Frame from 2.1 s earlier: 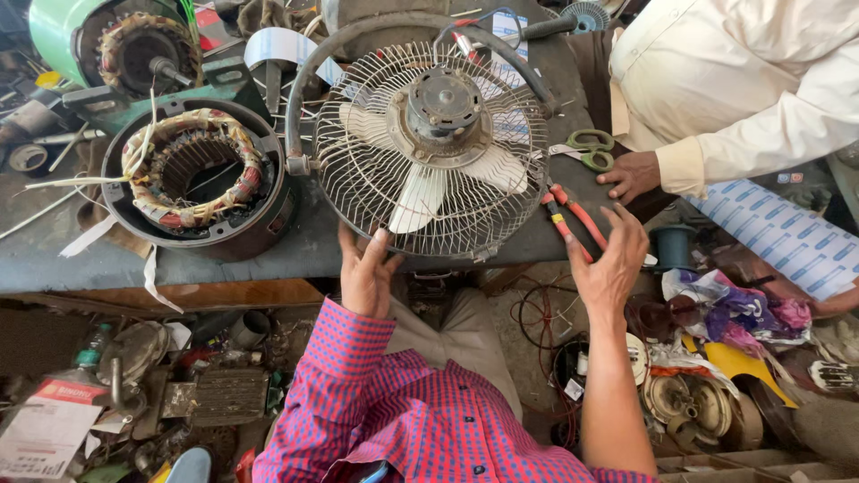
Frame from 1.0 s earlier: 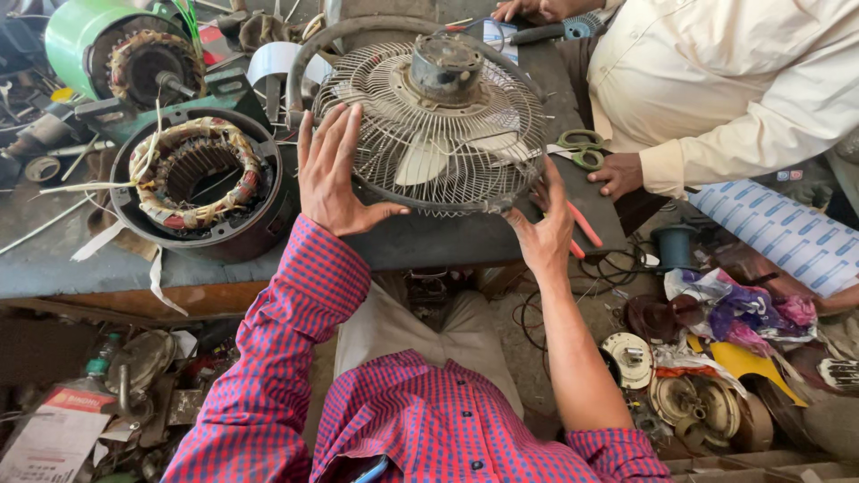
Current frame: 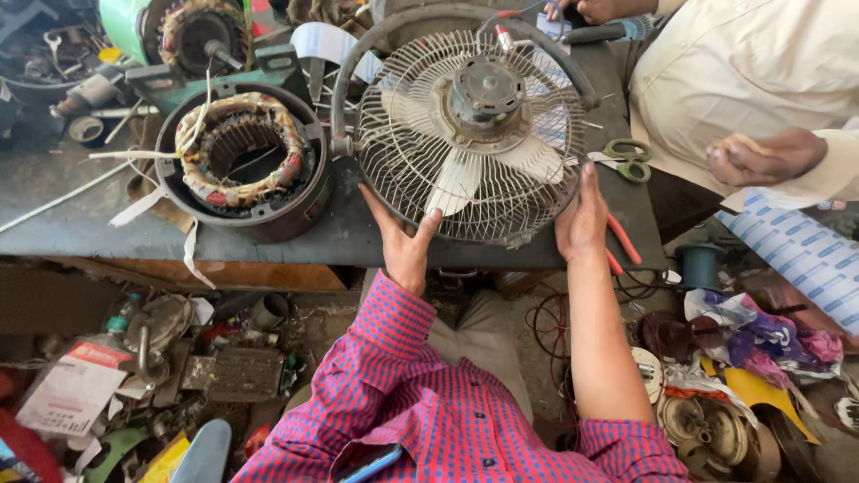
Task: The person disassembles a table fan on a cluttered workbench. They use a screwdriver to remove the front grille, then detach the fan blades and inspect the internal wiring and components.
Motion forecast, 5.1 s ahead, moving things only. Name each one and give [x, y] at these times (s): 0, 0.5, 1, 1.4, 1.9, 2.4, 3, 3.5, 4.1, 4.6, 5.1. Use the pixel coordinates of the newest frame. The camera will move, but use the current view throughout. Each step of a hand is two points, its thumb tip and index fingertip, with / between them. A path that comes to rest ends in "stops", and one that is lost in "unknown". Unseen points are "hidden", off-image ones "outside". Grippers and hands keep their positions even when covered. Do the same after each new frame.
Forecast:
table fan with wire grille: [470, 134] [480, 137] [479, 132] [473, 127] [493, 126] [506, 96] [469, 97] [478, 77] [470, 58] [467, 68] [461, 124]
green-handled screwdriver: hidden hidden hidden hidden hidden hidden hidden hidden hidden [442, 181] [490, 275]
left hand: [439, 212]/[360, 180] [414, 182]/[369, 142] [375, 129]/[357, 114] [356, 136]/[345, 117] [398, 151]/[369, 121] [424, 83]/[378, 39] [353, 95]/[339, 78] [355, 59]/[337, 47] [341, 29]/[331, 20] [346, 52]/[330, 46] [356, 143]/[343, 119]
right hand: [593, 166]/[573, 146] [578, 188]/[577, 167] [521, 239]/[551, 207] [501, 262]/[528, 215] [516, 266]/[550, 223] [545, 253]/[561, 210] [519, 232]/[529, 196] [504, 205]/[520, 175] [471, 125]/[473, 108] [456, 179]/[448, 165] [491, 275]/[486, 265]

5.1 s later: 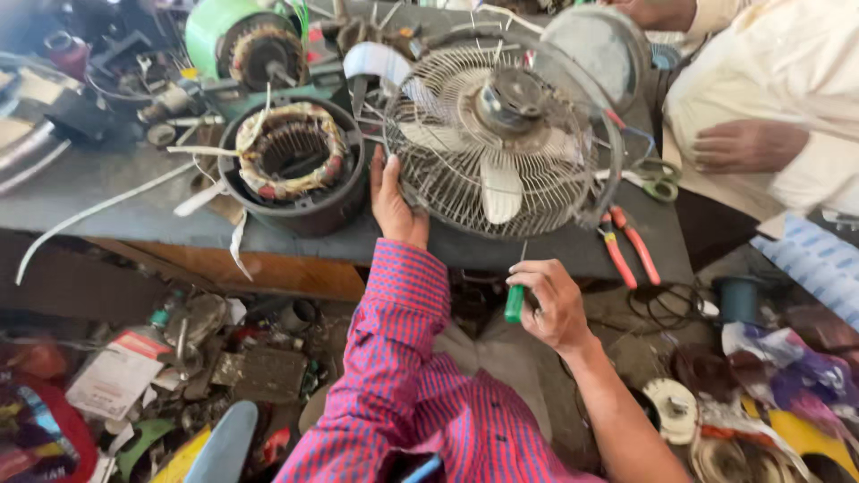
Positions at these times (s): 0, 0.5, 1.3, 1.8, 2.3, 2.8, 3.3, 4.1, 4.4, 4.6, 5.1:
table fan with wire grille: [494, 137] [489, 120] [500, 131] [505, 129] [513, 126] [515, 125] [512, 125] [513, 125] [513, 125] [511, 125] [507, 132]
green-handled screwdriver: [517, 287] [522, 298] [478, 267] [479, 267] [477, 267] [481, 268] [479, 260] [477, 255] [471, 247] [474, 254] [470, 259]
left hand: [391, 151]/[380, 127] [389, 183]/[382, 153] [403, 190]/[393, 158] [411, 193]/[395, 155] [418, 189]/[400, 152] [421, 189]/[400, 152] [420, 190]/[401, 152] [418, 189]/[399, 154] [416, 188]/[397, 152] [417, 190]/[399, 152] [416, 195]/[394, 158]
right hand: [518, 287]/[514, 276] [529, 317]/[534, 308] [482, 289]/[488, 270] [484, 286]/[492, 261] [480, 287]/[491, 260] [481, 284]/[495, 257] [484, 284]/[484, 257] [483, 279]/[478, 250] [479, 275]/[481, 245] [478, 272]/[473, 245] [473, 280]/[468, 252]

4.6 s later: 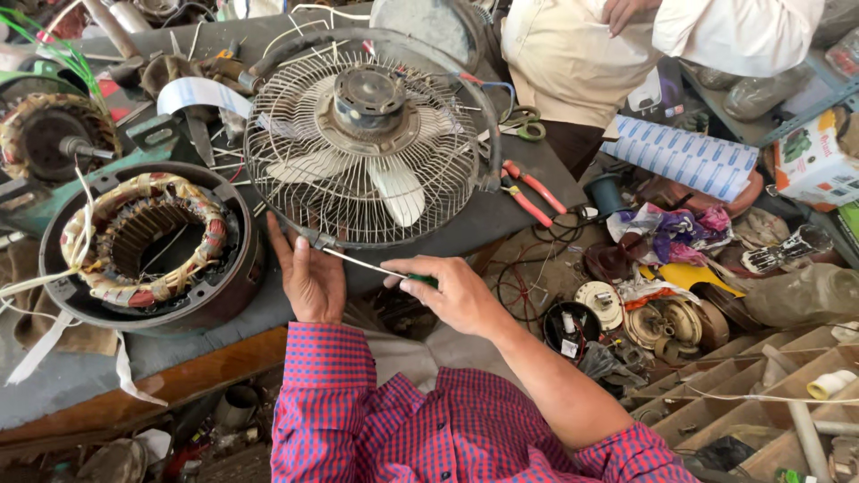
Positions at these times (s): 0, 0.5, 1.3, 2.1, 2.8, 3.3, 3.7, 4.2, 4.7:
green-handled screwdriver: [389, 272] [389, 278] [382, 266] [385, 263] [376, 269] [384, 271] [371, 263] stops
left hand: [305, 238]/[268, 210] [307, 243]/[266, 217] [299, 238]/[268, 214] [294, 238]/[268, 211] [289, 242]/[270, 213] stops

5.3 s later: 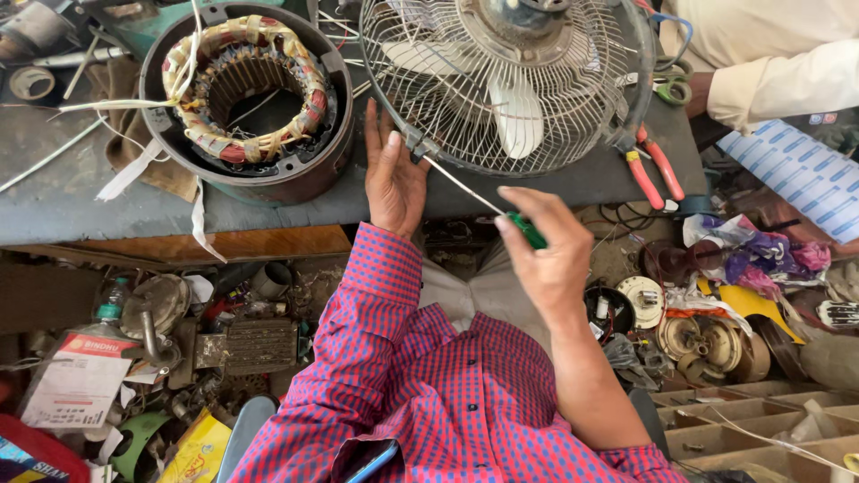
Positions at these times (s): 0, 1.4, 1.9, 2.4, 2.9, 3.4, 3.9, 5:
right hand: [495, 216]/[501, 189] [493, 222]/[502, 196] [494, 224]/[500, 198] [498, 213]/[498, 196] [500, 224]/[508, 201] [500, 220]/[499, 205] [493, 224]/[502, 193] [502, 223]/[525, 169]

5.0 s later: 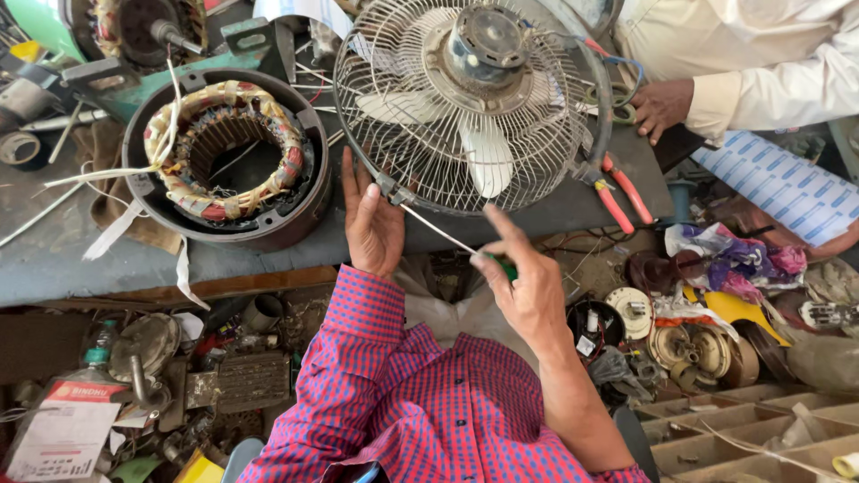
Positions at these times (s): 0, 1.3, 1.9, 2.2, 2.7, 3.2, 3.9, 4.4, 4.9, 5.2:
right hand: [473, 258]/[491, 207] [471, 261]/[492, 213] [477, 260]/[488, 216] [474, 255]/[483, 214] [473, 267]/[489, 220] [475, 259]/[485, 220] [469, 263]/[484, 219] [471, 259]/[483, 218] [470, 258]/[481, 218] [469, 268]/[480, 228]

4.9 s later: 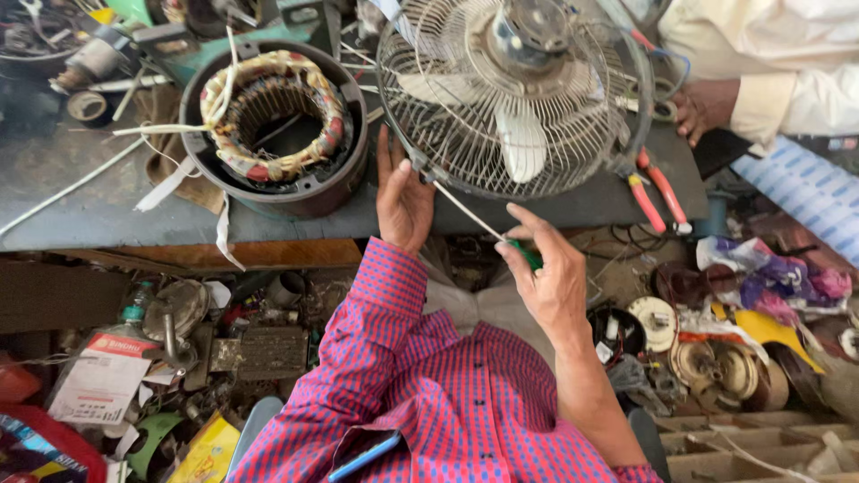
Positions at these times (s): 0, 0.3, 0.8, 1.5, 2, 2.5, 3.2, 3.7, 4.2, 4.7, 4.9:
table fan with wire grille: [513, 89] [514, 90] [510, 92] [513, 88] [516, 94] [515, 96] [512, 98] [511, 99] [501, 102] stops
green-handled screwdriver: [495, 235] [497, 233] [473, 168] [446, 152] [520, 264] [558, 329] [547, 330] [509, 210] [506, 211] [496, 213] [503, 224]
left hand: [410, 165]/[387, 125] [410, 166]/[386, 125] [407, 164]/[387, 124] [412, 165]/[392, 125] [410, 167]/[397, 128] [420, 167]/[394, 126] [432, 164]/[412, 131] [434, 164]/[418, 139] [446, 179]/[407, 143] [444, 189]/[404, 145] [445, 190]/[407, 145]
right hand: [499, 245]/[514, 205] [497, 255]/[513, 215] [450, 209]/[453, 181] [439, 187]/[435, 167] [506, 291]/[502, 279] [553, 350]/[553, 341] [549, 347]/[553, 322] [516, 210]/[513, 192] [505, 206]/[505, 199] [502, 206]/[500, 201] [508, 214]/[500, 207]

